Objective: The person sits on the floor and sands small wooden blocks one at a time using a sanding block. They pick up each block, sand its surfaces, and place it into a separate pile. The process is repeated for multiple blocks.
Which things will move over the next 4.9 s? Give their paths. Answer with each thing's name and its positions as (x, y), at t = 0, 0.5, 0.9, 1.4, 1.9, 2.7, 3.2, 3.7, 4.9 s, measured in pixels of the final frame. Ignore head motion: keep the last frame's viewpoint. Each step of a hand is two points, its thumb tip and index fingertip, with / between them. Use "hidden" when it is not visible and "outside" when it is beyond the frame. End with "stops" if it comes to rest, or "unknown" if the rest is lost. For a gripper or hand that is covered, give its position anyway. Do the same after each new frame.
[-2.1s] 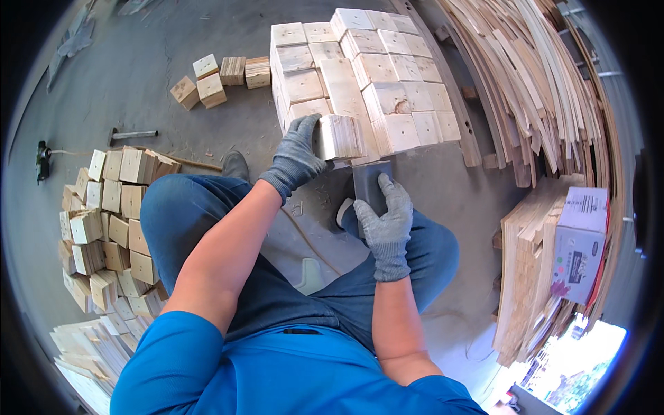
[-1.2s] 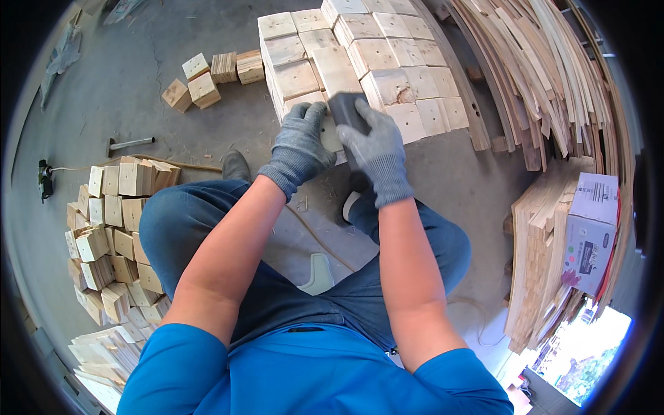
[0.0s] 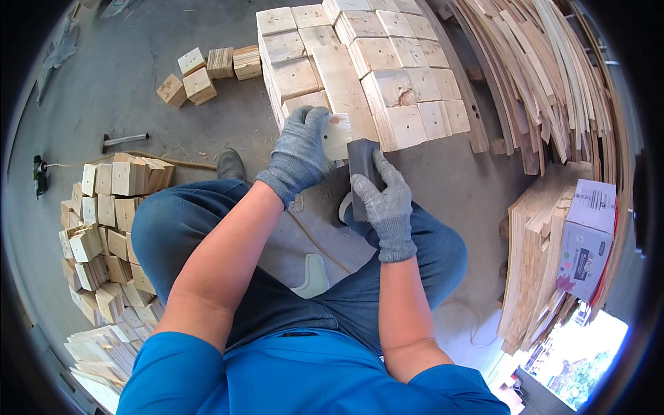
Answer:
dark sanding block: (362, 176) (361, 143) (359, 122) (370, 175) (361, 120) (375, 194) (356, 191) (350, 180) (345, 123)
pale plywood block: (335, 136) (335, 137) (338, 136) (341, 139) (341, 139) (310, 142) (303, 153) (314, 143) (321, 141)
left hand: (335, 158)/(325, 113) (332, 157)/(326, 110) (333, 155)/(327, 110) (337, 161)/(332, 113) (337, 158)/(331, 113) (311, 151)/(291, 115) (297, 154)/(296, 130) (304, 136)/(303, 137) (327, 170)/(307, 113)
right hand: (354, 177)/(377, 152) (361, 135)/(366, 122) (362, 114)/(360, 104) (371, 167)/(372, 153) (364, 106)/(356, 106) (374, 194)/(385, 173) (351, 193)/(372, 170) (346, 185)/(367, 161) (335, 143)/(352, 110)

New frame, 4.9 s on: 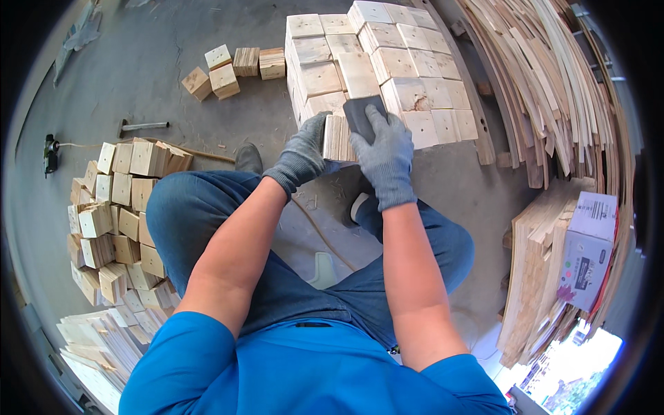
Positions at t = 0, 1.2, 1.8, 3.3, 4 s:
dark sanding block: (364, 121) (344, 116) (350, 165) (364, 179) (383, 197)
left hand: (344, 165)/(328, 112) (343, 163)/(328, 116) (343, 162)/(329, 118) (342, 161)/(329, 115) (328, 132)/(323, 133)
right hand: (354, 139)/(371, 110) (338, 137)/(350, 105) (343, 184)/(353, 149) (354, 197)/(372, 164) (371, 208)/(395, 183)

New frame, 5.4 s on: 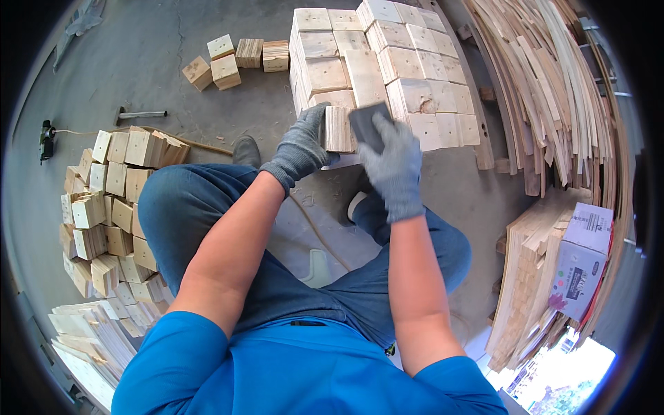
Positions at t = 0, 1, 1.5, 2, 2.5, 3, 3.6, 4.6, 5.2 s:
dark sanding block: (370, 128) (394, 156) (367, 190) (382, 173) (401, 180) (384, 174) (363, 197) stops
pale plywood block: (341, 130) (352, 142) (342, 157) (342, 157) (360, 159) (358, 170) (336, 164) (112, 239) (104, 235)
left hand: (338, 156)/(326, 105) (345, 169)/(345, 114) (334, 187)/(336, 133) (328, 183)/(334, 128) (358, 185)/(349, 139) (345, 198)/(350, 154) (321, 191)/(317, 147) (108, 253)/(97, 221) (112, 248)/(97, 232)
right hand: (363, 148)/(379, 117) (382, 176)/(407, 143) (359, 214)/(377, 178) (369, 195)/(393, 161) (384, 194)/(416, 163) (383, 174)/(399, 159) (368, 188)/(364, 178) (360, 188)/(363, 176) (357, 192)/(360, 180)

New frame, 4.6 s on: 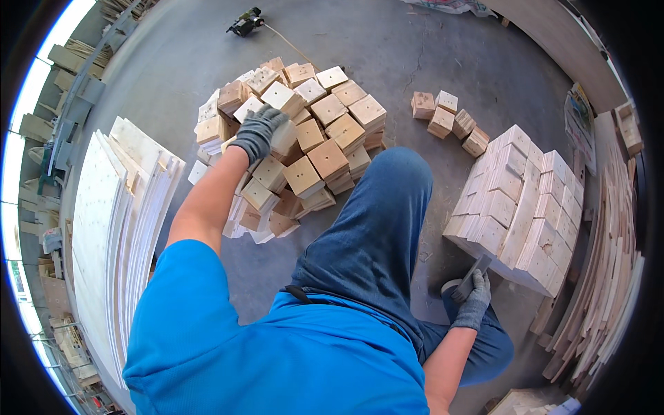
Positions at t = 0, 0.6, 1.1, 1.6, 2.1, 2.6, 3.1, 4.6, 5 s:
dark sanding block: (472, 277) (472, 277) (469, 278) (487, 280) (548, 291) (539, 294) (532, 297) stops
rough-edged plywood block: (441, 122) (441, 122) (441, 122) (441, 122) (441, 122) (441, 122) (438, 123) (503, 213) (502, 223)
left hand: (266, 142)/(282, 115) (268, 143)/(269, 120) (264, 143)/(264, 113) (276, 137)/(274, 107) (373, 106)/(380, 77) (424, 127)/(440, 102) (429, 129)/(440, 105) (495, 224)/(500, 188) (490, 237)/(502, 204)
right hand: (477, 270)/(480, 265) (473, 271)/(477, 266) (470, 275)/(480, 273) (490, 276)/(496, 272) (552, 288)/(558, 283) (544, 291)/(548, 290) (539, 290)/(540, 303) (530, 290)/(547, 289) (529, 293)/(545, 292)

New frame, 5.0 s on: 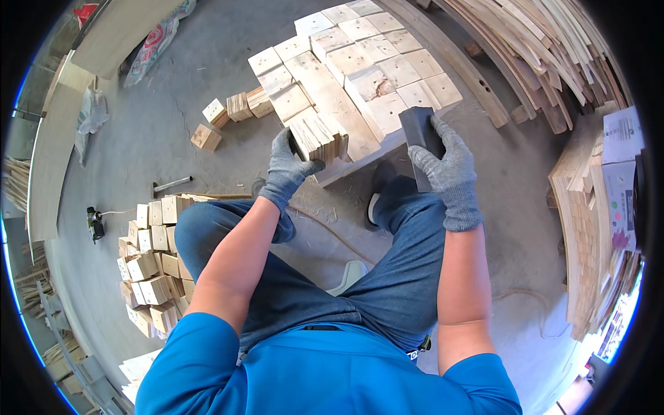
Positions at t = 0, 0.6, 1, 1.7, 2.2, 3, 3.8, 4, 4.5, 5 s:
dark sanding block: (421, 143) (363, 157) (333, 138) (343, 161) (341, 126) (333, 147) (330, 168) (329, 161) (337, 144) (335, 104)
rough-edged plywood block: (319, 138) (327, 146) (329, 148) (335, 145) (332, 147) (332, 148) (335, 141) (332, 140) (331, 148) (333, 147)
left hand: (323, 161)/(301, 126) (339, 171)/(309, 133) (340, 167)/(313, 136) (338, 165)/(312, 136) (336, 163)/(312, 135) (340, 164)/(313, 136) (332, 161)/(316, 135) (340, 161)/(324, 135) (337, 163)/(313, 136) (338, 161)/(316, 136)
right hand: (411, 150)/(433, 121) (360, 181)/(371, 140) (329, 157)/(334, 124) (338, 181)/(344, 146) (333, 143)/(344, 112) (328, 165)/(334, 131) (325, 192)/(330, 154) (323, 185)/(329, 149) (331, 162)/(340, 128) (330, 119)/(339, 90)

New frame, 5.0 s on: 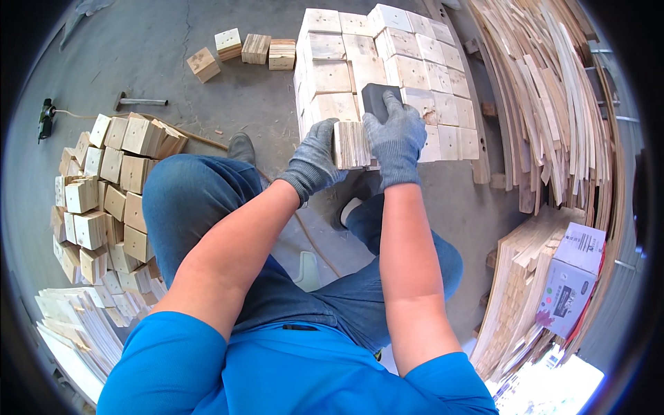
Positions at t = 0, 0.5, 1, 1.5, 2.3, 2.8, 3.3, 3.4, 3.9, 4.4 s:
dark sanding block: (381, 107) (390, 168) (388, 119) (392, 138) (390, 138) (391, 176) (389, 116) (391, 123) (397, 150) (403, 173)
right hand: (369, 118)/(391, 96) (375, 181)/(399, 155) (374, 132)/(396, 109) (378, 149)/(400, 126) (378, 147)/(403, 126) (384, 177)/(406, 155) (378, 126)/(398, 104) (378, 135)/(400, 113) (383, 163)/(406, 139) (385, 184)/(409, 161)

